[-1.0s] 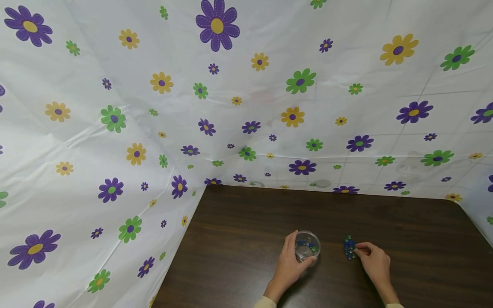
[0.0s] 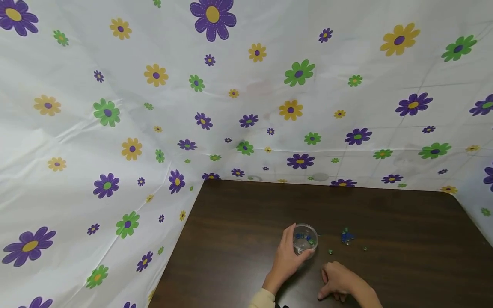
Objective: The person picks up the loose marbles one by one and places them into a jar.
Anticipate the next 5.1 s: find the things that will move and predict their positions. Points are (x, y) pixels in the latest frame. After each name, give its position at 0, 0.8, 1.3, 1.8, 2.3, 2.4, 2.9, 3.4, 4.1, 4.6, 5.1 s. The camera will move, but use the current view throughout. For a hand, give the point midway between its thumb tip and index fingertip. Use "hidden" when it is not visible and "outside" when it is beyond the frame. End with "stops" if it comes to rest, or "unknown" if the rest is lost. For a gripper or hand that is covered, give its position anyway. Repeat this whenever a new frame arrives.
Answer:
small glass marble: (336, 256) (328, 248) (342, 232) (322, 226) (311, 229) (309, 230) (307, 231) (306, 232) (307, 233) (306, 233) hidden
pale green glass marble: (365, 249) (381, 257) stops
green glass marble: (330, 252) (318, 267) stops
right hand: (328, 289) (334, 251) (346, 232) (327, 227) (315, 231) (314, 231) (312, 234) (311, 235) (311, 235) (310, 235) (325, 232)

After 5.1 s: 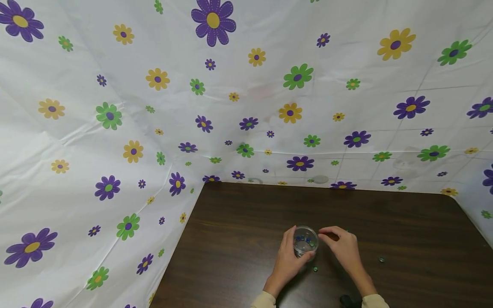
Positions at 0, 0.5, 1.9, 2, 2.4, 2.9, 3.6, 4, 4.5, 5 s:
pale green glass marble: (381, 260) hidden hidden hidden (380, 258) (377, 256) (346, 236) (325, 233) (307, 237) (307, 237)
right hand: (325, 234) (348, 239) (385, 255) (385, 256) (383, 259) (382, 256) (352, 239) (329, 234) (312, 238) (311, 239)

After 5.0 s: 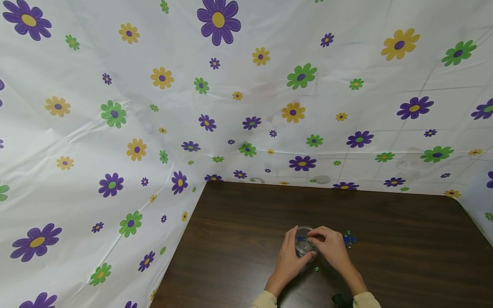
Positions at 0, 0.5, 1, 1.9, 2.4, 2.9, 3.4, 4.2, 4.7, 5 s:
green glass marble: (317, 269) (317, 269) (317, 269) (317, 269) (317, 268) (315, 267) (317, 265) (324, 251) (327, 234) (320, 232)
right hand: (313, 239) (315, 235) (322, 232) (324, 262) (321, 268) (318, 269) (320, 269) (329, 254) (332, 235) (325, 232)

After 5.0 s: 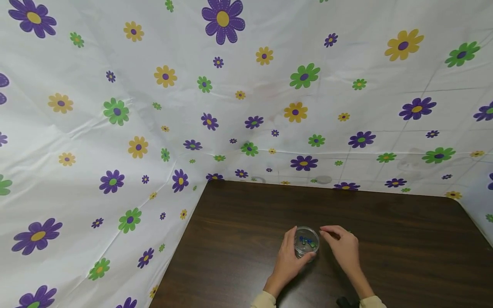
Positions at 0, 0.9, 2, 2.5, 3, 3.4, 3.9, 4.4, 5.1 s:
green glass marble: (320, 231) (310, 235) (310, 236) hidden hidden hidden hidden hidden hidden
right hand: (326, 231) (315, 238) (316, 237) (331, 235) (355, 239) (361, 244) (357, 246) stops

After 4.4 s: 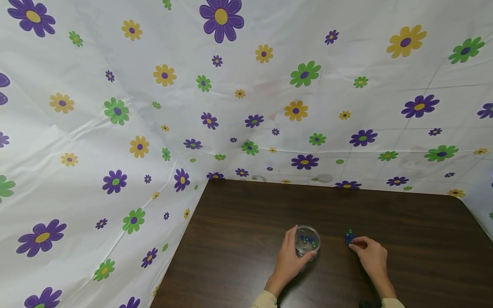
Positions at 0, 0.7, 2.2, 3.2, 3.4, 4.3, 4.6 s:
clear glass marble: (351, 244) (350, 244) (340, 234) (309, 234) (309, 234) (309, 234) hidden
right hand: (357, 246) (356, 246) (344, 235) (315, 236) stops

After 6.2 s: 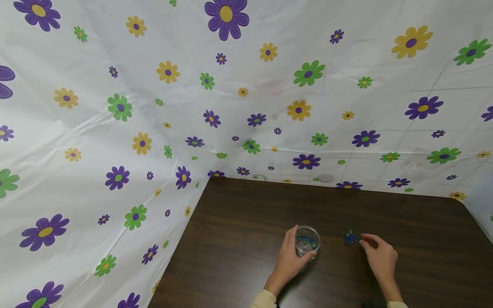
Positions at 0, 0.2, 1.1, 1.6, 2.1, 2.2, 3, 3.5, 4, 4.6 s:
blue glass marble: (357, 241) (357, 241) (357, 239) (356, 239) (356, 238) (356, 238) (359, 234) (341, 225) (321, 226) (308, 232)
right hand: (368, 240) (368, 240) (365, 239) (364, 239) (363, 240) (363, 240) (365, 236) (346, 226) (326, 227) (312, 233)

